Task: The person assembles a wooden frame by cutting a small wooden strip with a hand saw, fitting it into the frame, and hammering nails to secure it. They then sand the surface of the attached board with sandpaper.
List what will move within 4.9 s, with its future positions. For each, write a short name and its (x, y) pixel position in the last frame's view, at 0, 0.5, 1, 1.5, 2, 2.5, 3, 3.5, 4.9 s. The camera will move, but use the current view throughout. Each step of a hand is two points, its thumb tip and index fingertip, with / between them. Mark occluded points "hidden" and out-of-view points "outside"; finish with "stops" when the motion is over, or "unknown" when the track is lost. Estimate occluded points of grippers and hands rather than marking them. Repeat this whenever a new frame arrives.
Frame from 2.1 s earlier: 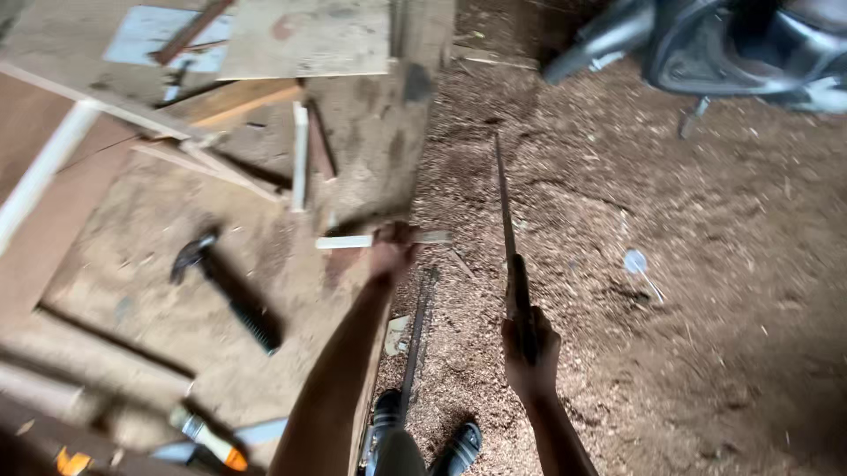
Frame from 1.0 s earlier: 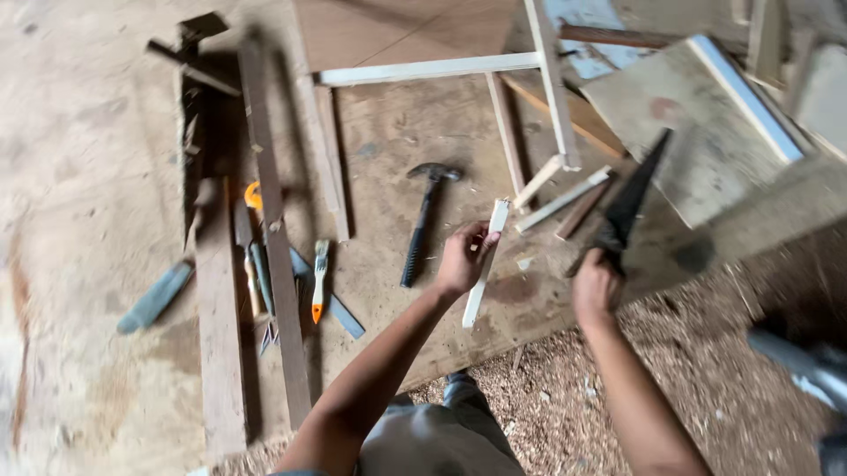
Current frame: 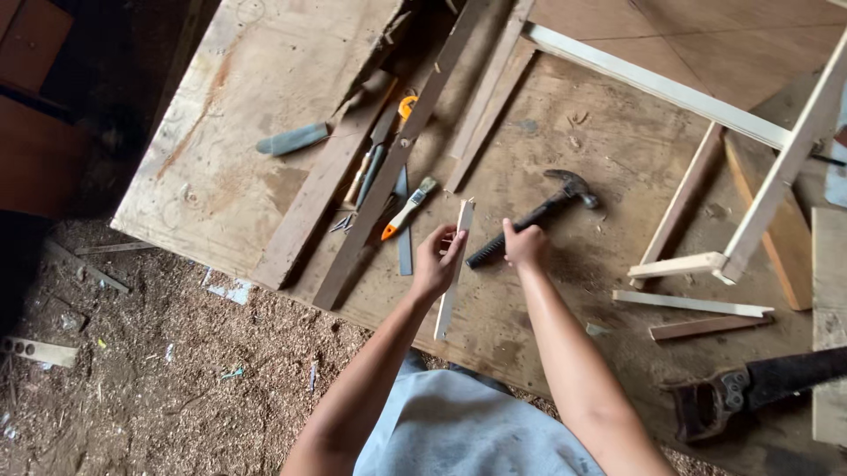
short pale wooden strip: (454, 268) (432, 258) (484, 260) (498, 268) stops
claw hammer: (540, 214) (536, 262) (589, 239) stops
wooden frame with plywood panel: (662, 99) (662, 99) (632, 101) (703, 64) outside (477, 21) (450, 21) (533, 79) (540, 135)
left hand: (463, 234)/(463, 233) (447, 217)/(450, 218) (523, 222)/(516, 216) (553, 194)/(551, 192) (510, 148)/(510, 143) (415, 134)/(417, 131) (400, 142)/(416, 126) (434, 206)/(414, 199) (450, 213)/(449, 216)
right hand: (503, 221)/(510, 245) (534, 271)/(543, 287) (622, 263)/(647, 275) (737, 243)/(695, 241) outside (409, 98)/(485, 103) (386, 105)/(407, 85) (541, 238)/(564, 247) (557, 241)/(564, 246)

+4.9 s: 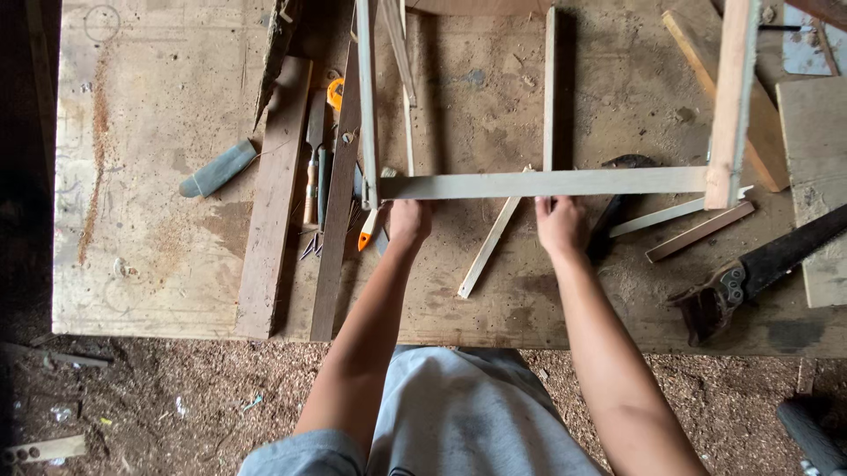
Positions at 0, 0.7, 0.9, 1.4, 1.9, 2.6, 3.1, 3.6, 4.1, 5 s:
short pale wooden strip: (494, 238) (483, 242) (499, 240) (530, 218) (445, 213) (454, 205) (452, 207) (449, 208) (455, 211) (471, 210)
wooden frame with plywood panel: (516, 106) (487, 109) (496, 112) (482, 113) (494, 122) stops
left hand: (419, 197)/(417, 199) (394, 199)/(388, 184) (396, 206)/(393, 199) (390, 211)/(390, 206) (404, 211)/(398, 211) (396, 200)/(397, 204) (398, 196)/(395, 201) (401, 203)/(405, 212) (404, 204)/(403, 213) (370, 241)/(365, 239)
right hand: (543, 198)/(550, 200) (490, 211)/(504, 211) (497, 222)/(515, 210) (521, 213)/(522, 209) (459, 205)/(450, 198) (460, 199)/(469, 208) (460, 200)/(466, 215) (456, 202)/(467, 211) (461, 202)/(468, 215) (392, 237)/(395, 234)

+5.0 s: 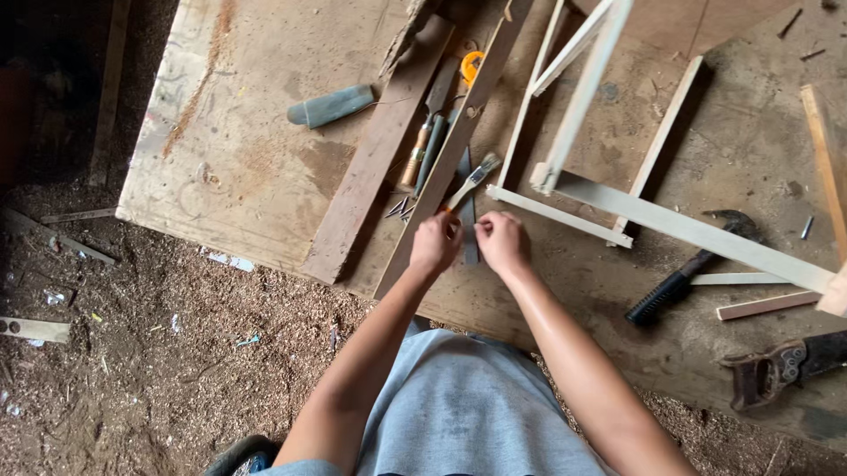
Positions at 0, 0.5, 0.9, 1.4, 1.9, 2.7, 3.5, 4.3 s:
claw hammer: (688, 268) (688, 268) (688, 268) (688, 268) (688, 268) (702, 269) (744, 290) (690, 295)
long dark wooden plank: (457, 139) (437, 146) (434, 145) (447, 145) stops
paintbrush with orange-tipped handle: (470, 182) (471, 192) (485, 182) (478, 208) stops
left hand: (460, 224)/(453, 220) (422, 216)/(414, 212) (421, 226)/(417, 224) (422, 223)/(419, 217) (549, 249)/(544, 243) (607, 238)/(604, 234) (621, 238)/(619, 232) (642, 283)/(640, 282)
right hand: (479, 226)/(483, 224) (448, 218)/(445, 199) (450, 207)/(451, 198) (458, 202)/(456, 200) (546, 252)/(549, 244) (682, 272)/(694, 288) (723, 274)/(724, 285) (665, 282)/(659, 284)

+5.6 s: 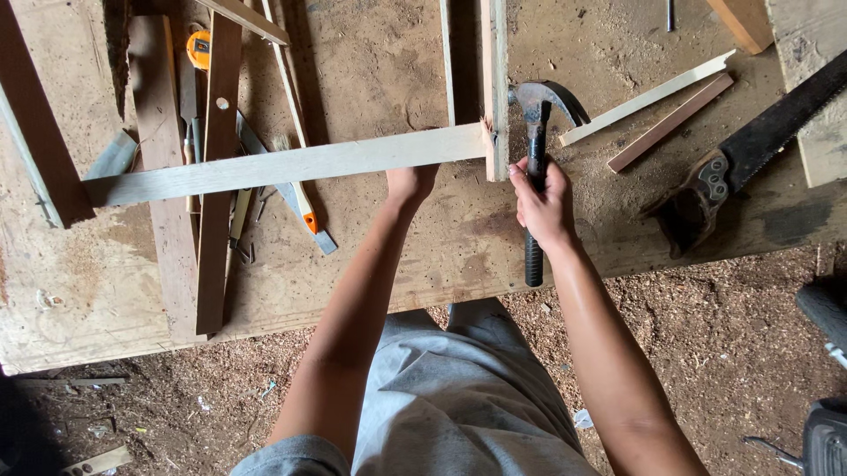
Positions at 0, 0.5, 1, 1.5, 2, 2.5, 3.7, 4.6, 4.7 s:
claw hammer: (535, 178) (533, 183) (531, 184) (518, 191) (521, 192) (502, 184) (472, 180) (480, 185) (473, 175)
left hand: (441, 145)/(442, 136) (442, 145)/(443, 136) (440, 145)/(437, 139) (441, 150)/(433, 152) (443, 154)/(430, 148) (445, 143)/(437, 157) (442, 144)/(442, 135) (423, 136)/(425, 140) (425, 136)/(429, 135)
right hand: (513, 172)/(515, 176) (509, 182)/(515, 176) (508, 184)/(515, 181) (500, 180)/(506, 195) (501, 177)/(507, 195) (492, 187)/(508, 194) (476, 186)/(486, 180) (480, 183)/(483, 187) (479, 183)/(483, 189)

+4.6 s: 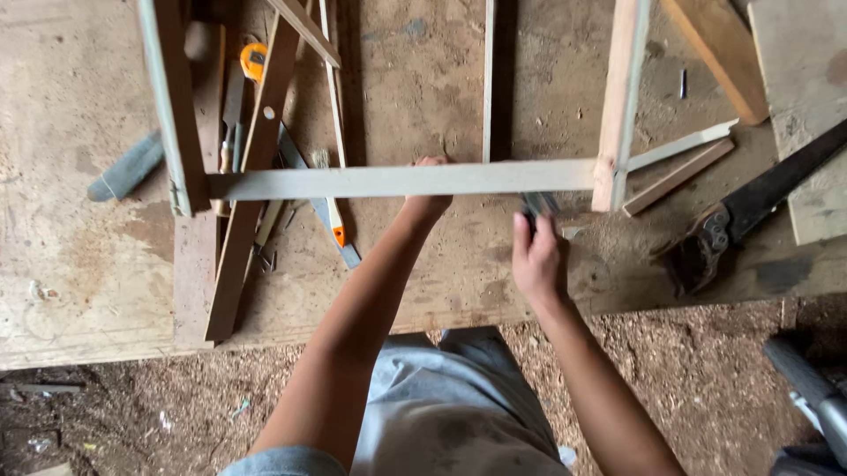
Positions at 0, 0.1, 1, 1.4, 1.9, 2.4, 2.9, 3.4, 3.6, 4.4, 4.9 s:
short pale wooden strip: hidden hidden (405, 172) (471, 176) (406, 182) (415, 178) (416, 177) (418, 179) (418, 177) (413, 168) (423, 177)
claw hammer: (537, 212) (532, 202) (515, 204) (537, 225) (528, 222) (552, 250) (556, 234) (547, 237) (547, 232) (512, 205) (547, 238)
right hand: (524, 211)/(523, 215) (523, 211)/(523, 216) (506, 208)/(514, 213) (529, 231)/(535, 235) (512, 212)/(517, 211) (506, 240)/(516, 226) (504, 224)/(512, 220) (507, 213)/(514, 212) (522, 209)/(522, 211) (507, 196)/(507, 195) (513, 199)/(510, 187)

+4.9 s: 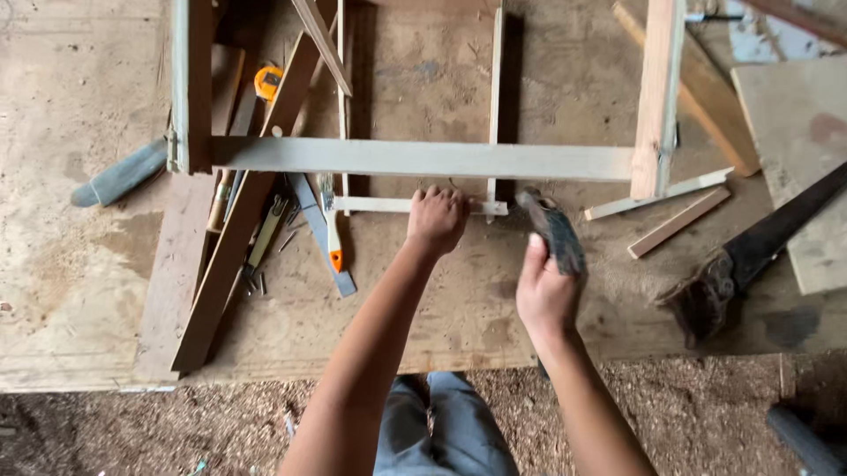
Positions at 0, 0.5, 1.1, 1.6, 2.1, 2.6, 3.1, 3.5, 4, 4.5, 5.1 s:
short pale wooden strip: (418, 205) (413, 219) (409, 207) (414, 210) (414, 205) (411, 208) (413, 201) (413, 208) (423, 194) (390, 214) (390, 214)
claw hammer: (553, 258) (538, 260) (521, 242) (555, 265) (555, 265) (531, 216) (531, 217) (537, 224) (555, 223) (447, 227) (359, 264)
left hand: (461, 201)/(451, 202) (462, 203)/(448, 208) (461, 202)/(448, 205) (461, 200)/(447, 203) (464, 201)/(450, 207) (463, 199)/(452, 199) (465, 198)/(451, 194) (461, 199)/(450, 203) (456, 198)/(444, 178) (317, 279)/(308, 274) (282, 237)/(277, 235)
right hand: (518, 215)/(513, 205) (520, 220)/(516, 230) (513, 227)/(507, 240) (535, 219)/(529, 230) (547, 209)/(533, 229) (525, 204)/(522, 225) (514, 219)/(512, 238) (522, 221)/(523, 242) (539, 225)/(544, 241) (426, 238)/(443, 246) (335, 268)/(355, 273)

